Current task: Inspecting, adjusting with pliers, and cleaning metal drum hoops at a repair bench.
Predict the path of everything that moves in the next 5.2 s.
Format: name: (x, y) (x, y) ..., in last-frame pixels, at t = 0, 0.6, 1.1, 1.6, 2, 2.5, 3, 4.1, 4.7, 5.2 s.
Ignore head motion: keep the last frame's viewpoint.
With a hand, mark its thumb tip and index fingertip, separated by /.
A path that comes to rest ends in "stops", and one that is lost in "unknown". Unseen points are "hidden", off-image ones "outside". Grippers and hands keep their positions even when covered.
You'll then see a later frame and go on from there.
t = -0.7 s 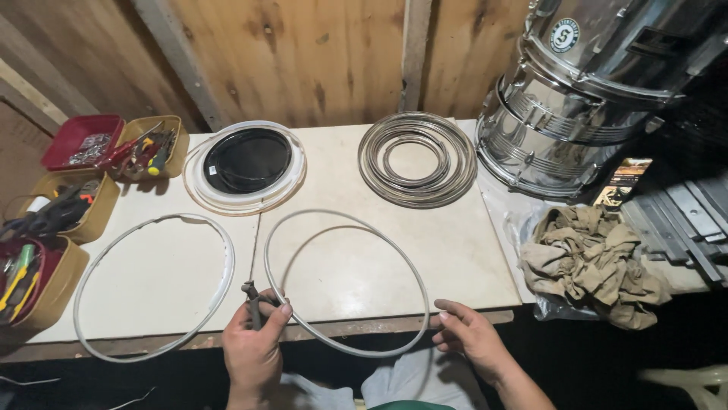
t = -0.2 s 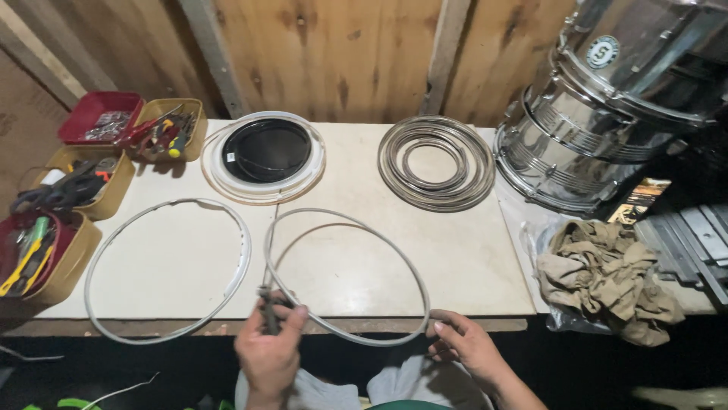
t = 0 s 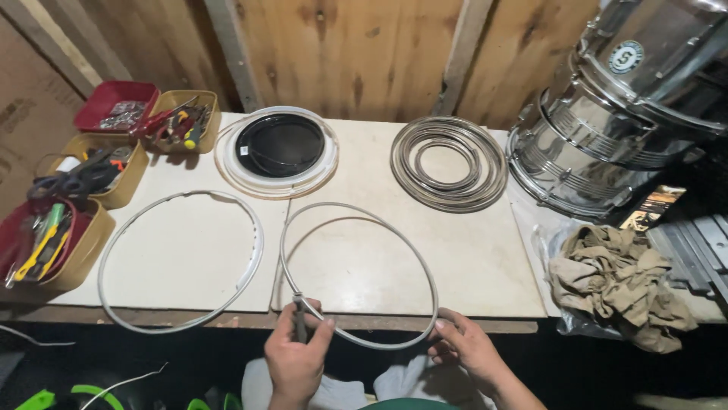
thin silver metal hoop: (358, 276) (349, 290) (352, 297) (362, 305) (371, 301) (370, 303) (372, 306) (357, 267) (379, 252) (383, 250)
dark metal pliers: (300, 319) (305, 353) (309, 369) (330, 386) (317, 400) (277, 405) (273, 359) (268, 268) (304, 247) (307, 245)
left hand: (329, 319)/(319, 317) (324, 362)/(317, 366) (323, 379)/(320, 384) (344, 397)/(341, 401) outside/(330, 405) outside/(297, 394) (289, 358)/(294, 359) (289, 276)/(283, 272) (306, 261)/(302, 256) (312, 260)/(304, 254)
right hand: (438, 321)/(431, 312) (419, 318)/(436, 299) (426, 329)/(421, 339) (416, 352)/(406, 344) (424, 350)/(419, 342) (419, 349)/(419, 352) (425, 356)/(420, 345) (439, 292)/(445, 286) (443, 255)/(452, 253) (446, 252)/(450, 253)

